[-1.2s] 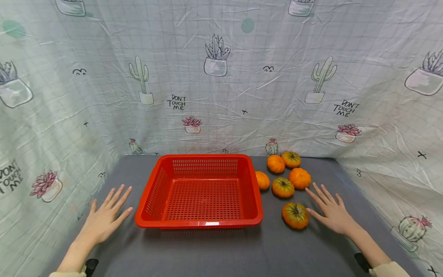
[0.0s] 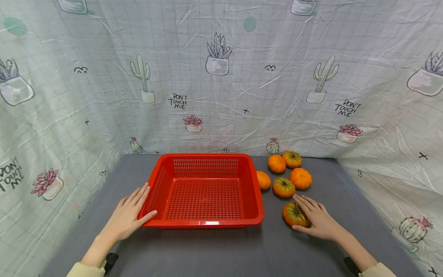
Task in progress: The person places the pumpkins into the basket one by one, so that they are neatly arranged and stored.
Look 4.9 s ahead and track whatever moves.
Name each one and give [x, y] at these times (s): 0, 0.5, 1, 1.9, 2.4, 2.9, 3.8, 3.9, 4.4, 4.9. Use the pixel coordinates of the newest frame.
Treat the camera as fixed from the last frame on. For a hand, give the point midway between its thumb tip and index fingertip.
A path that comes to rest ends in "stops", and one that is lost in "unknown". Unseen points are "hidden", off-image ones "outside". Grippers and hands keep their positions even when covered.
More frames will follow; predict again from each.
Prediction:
small orange and green pumpkin: [296, 215] [295, 215] [296, 214] [293, 214] [291, 209] [285, 202] [273, 183] [271, 182] [261, 175] [250, 169]
right hand: [292, 212] [291, 212] [290, 215] [288, 214] [287, 208] [280, 203] [269, 183] [267, 182] [256, 176] [245, 169]

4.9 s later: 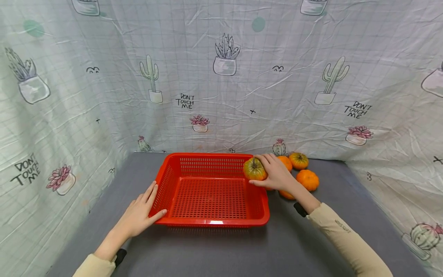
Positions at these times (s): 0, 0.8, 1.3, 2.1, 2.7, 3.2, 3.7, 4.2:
small orange and green pumpkin: [255, 170] [244, 169] [241, 172] [239, 178] stops
right hand: [251, 170] [238, 170] [235, 172] [234, 179] [234, 183] [236, 179] [242, 176] [256, 181]

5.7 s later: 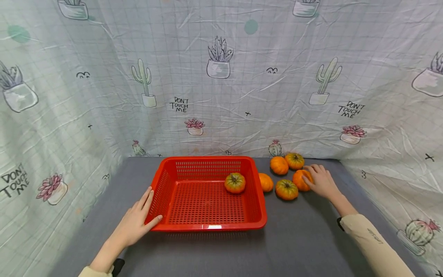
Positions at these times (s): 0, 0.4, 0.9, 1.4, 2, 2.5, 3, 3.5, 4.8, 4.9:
small orange and green pumpkin: [303, 181] [303, 181] [303, 181] [306, 182] [312, 186] [310, 189] stops
right hand: [302, 174] [298, 172] [296, 176] [300, 179] [306, 187] [306, 187] [302, 188] stops

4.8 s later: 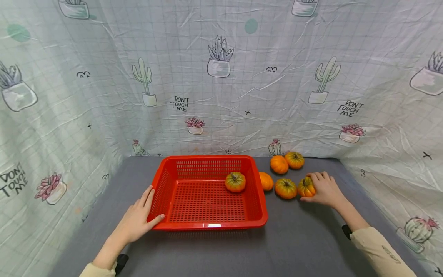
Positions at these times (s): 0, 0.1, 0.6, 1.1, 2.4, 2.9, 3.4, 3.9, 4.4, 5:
small orange and green pumpkin: [309, 188] [308, 188] [304, 189] [294, 190] [269, 188] [258, 194] [250, 196] [243, 198] stops
right hand: [303, 188] [303, 188] [298, 189] [288, 190] [264, 188] [252, 194] [242, 197] [237, 199] stops

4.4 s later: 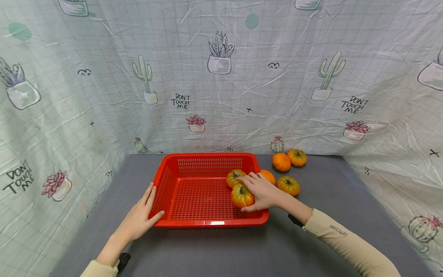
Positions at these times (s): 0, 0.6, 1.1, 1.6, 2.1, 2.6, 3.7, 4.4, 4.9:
small orange and green pumpkin: [244, 195] [243, 196] [242, 205] [239, 202] stops
right hand: [237, 195] [236, 198] [238, 199] [241, 196] [257, 194] [274, 188] [286, 177] [285, 182] [282, 183]

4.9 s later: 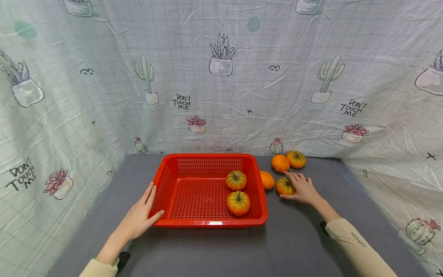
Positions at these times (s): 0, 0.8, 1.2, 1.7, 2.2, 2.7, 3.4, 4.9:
small orange and green pumpkin: [286, 187] [286, 187] [286, 187] [285, 187] [287, 186] [287, 187] [286, 185] [274, 181]
right hand: [282, 184] [280, 187] [279, 187] [278, 186] [280, 187] [281, 187] [281, 186] [269, 181]

